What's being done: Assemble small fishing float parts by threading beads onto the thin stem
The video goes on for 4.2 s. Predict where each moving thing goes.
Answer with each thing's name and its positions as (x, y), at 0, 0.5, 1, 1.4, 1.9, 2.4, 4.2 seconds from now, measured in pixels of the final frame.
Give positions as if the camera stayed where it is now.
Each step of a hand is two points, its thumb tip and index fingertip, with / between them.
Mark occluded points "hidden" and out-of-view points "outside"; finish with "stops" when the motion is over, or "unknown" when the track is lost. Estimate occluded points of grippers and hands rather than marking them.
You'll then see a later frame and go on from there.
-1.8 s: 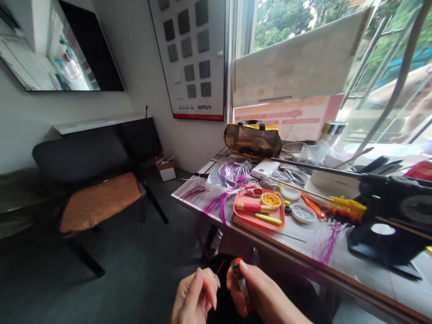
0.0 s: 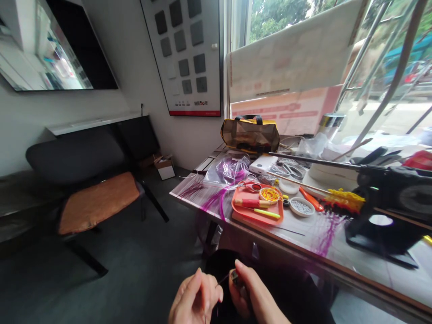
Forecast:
red lighter: (238, 284) (237, 285) (234, 283) (233, 282) (232, 281) (232, 281) (245, 197)
left hand: (202, 270)/(204, 312) (200, 268)/(199, 304) (201, 268)/(198, 303) (201, 268)/(197, 305) (202, 268)/(198, 305) (203, 269)/(190, 307) unknown
right hand: (237, 254)/(238, 303) (233, 260)/(237, 301) (233, 267)/(231, 287) (236, 266)/(232, 287) (227, 271)/(226, 287) (224, 277)/(223, 280) (262, 174)/(261, 180)

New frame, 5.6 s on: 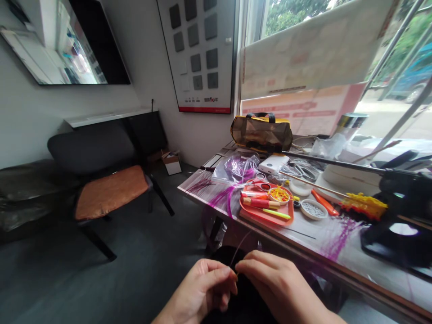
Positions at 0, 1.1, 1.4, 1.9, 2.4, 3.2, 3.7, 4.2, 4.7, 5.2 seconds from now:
thin fishing float stem: (234, 257) (239, 256) (241, 259) (241, 260) (242, 258) (239, 271) (235, 269) (234, 270) (235, 257) (230, 238)
small yellow bead: hidden (249, 262) (247, 259) (244, 260) (245, 261) (240, 270) (244, 267) (242, 256) hidden hidden
left hand: (234, 266)/(234, 278) (242, 278)/(239, 286) (236, 268)/(237, 276) (241, 274)/(235, 275) (241, 276)/(232, 274) (241, 281)/(236, 282) (232, 284)/(238, 280) (232, 282)/(237, 277) (235, 263)/(238, 274) (231, 258)/(245, 268)
right hand: (244, 270)/(238, 284) (237, 269)/(234, 278) (238, 263)/(239, 281) (236, 264)/(238, 278) (237, 264)/(238, 282) (257, 279)/(246, 267) (253, 301)/(234, 292) (244, 283)/(232, 299) (231, 252)/(234, 261) (229, 238)/(231, 243)

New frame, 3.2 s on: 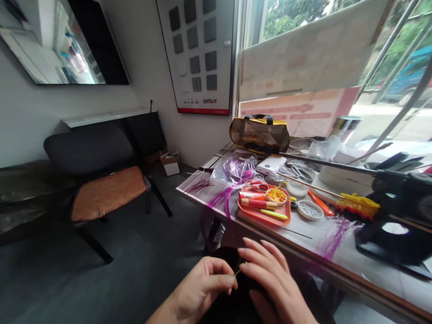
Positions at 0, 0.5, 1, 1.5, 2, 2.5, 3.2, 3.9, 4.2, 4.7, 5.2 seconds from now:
thin fishing float stem: (236, 273) (233, 271) (231, 272) (232, 259) (228, 240) (234, 251) (230, 238) (233, 247) (232, 239) (238, 259) (236, 250)
small yellow bead: (238, 272) (241, 268) (239, 258) hidden hidden hidden hidden hidden hidden hidden hidden
left hand: (238, 284)/(234, 284) (230, 287)/(236, 282) (230, 284)/(234, 279) (233, 266)/(236, 276) (229, 260)/(242, 270) (237, 257)/(232, 258) (230, 258)/(240, 261) (237, 255)/(240, 263) (233, 261)/(242, 266) (239, 255)/(239, 258) (234, 251)/(237, 257)
right hand: (255, 281)/(243, 269) (250, 302)/(231, 295) (242, 284)/(230, 301) (229, 254)/(232, 263) (226, 240)/(229, 245) (245, 274)/(231, 272) (226, 238)/(232, 246) (238, 250)/(234, 261) (228, 235)/(232, 244) (242, 257)/(236, 265) (234, 245)/(228, 244)

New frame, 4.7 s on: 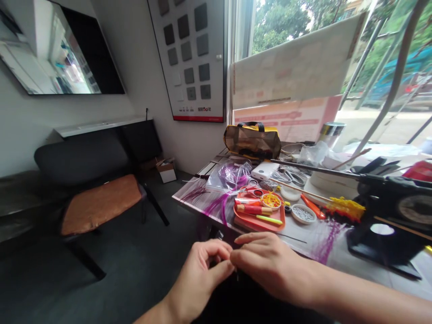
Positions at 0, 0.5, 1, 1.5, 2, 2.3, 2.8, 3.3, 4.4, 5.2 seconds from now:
thin fishing float stem: (235, 267) (232, 258) (231, 255) (234, 269) (225, 253) (235, 273) (225, 256) (230, 269) (232, 269) (233, 288)
small yellow bead: hidden hidden hidden hidden hidden hidden hidden hidden (232, 269) (233, 293)
left hand: (236, 263)/(237, 267) (231, 260)/(234, 266) (232, 261)/(238, 273) (232, 269)/(229, 266) (226, 275)/(242, 280) (232, 274)/(227, 273) (226, 278)/(238, 282) (235, 273)/(233, 277) (229, 269)/(232, 281) (228, 290)/(231, 301)
right hand: (238, 265)/(233, 274) (231, 254)/(225, 253) (228, 245)/(232, 257) (239, 285)/(229, 284) (219, 247)/(229, 259) (237, 292)/(226, 287) (221, 253)/(230, 267) (240, 282)/(233, 288) (237, 272)/(234, 284) (235, 293)/(238, 304)

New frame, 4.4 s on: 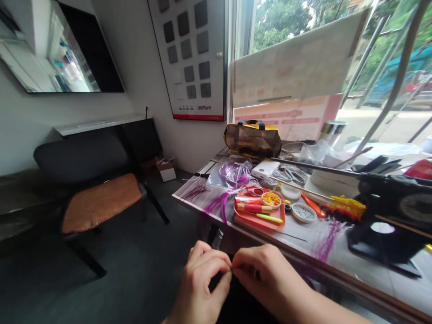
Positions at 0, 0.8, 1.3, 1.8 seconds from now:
thin fishing float stem: (232, 267) (232, 286) (229, 291) (232, 284)
small yellow bead: (232, 267) (233, 291) (233, 287) (233, 284)
left hand: (229, 267)/(232, 279) (227, 288)/(231, 299) (224, 290)/(225, 299) (232, 273)/(229, 284)
right hand: (237, 270)/(234, 282) (235, 291)/(238, 302) (233, 291)/(234, 309) (234, 285)/(235, 300)

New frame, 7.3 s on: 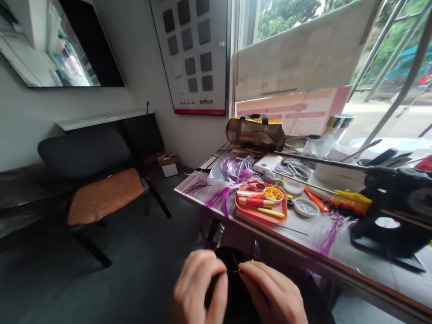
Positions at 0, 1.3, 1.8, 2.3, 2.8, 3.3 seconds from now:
thin fishing float stem: (236, 266) (232, 278) (232, 279) (233, 283) (235, 287) (233, 283)
left hand: (222, 272)/(228, 282) (230, 263)/(228, 284) (235, 272)/(230, 293) (236, 276)/(228, 288) (232, 285)/(236, 303) (234, 278)/(227, 292)
right hand: (247, 276)/(239, 271) (236, 283)/(234, 289) (236, 284)/(233, 289) (237, 286)/(231, 289) (234, 288)/(241, 298) (239, 289)/(233, 296)

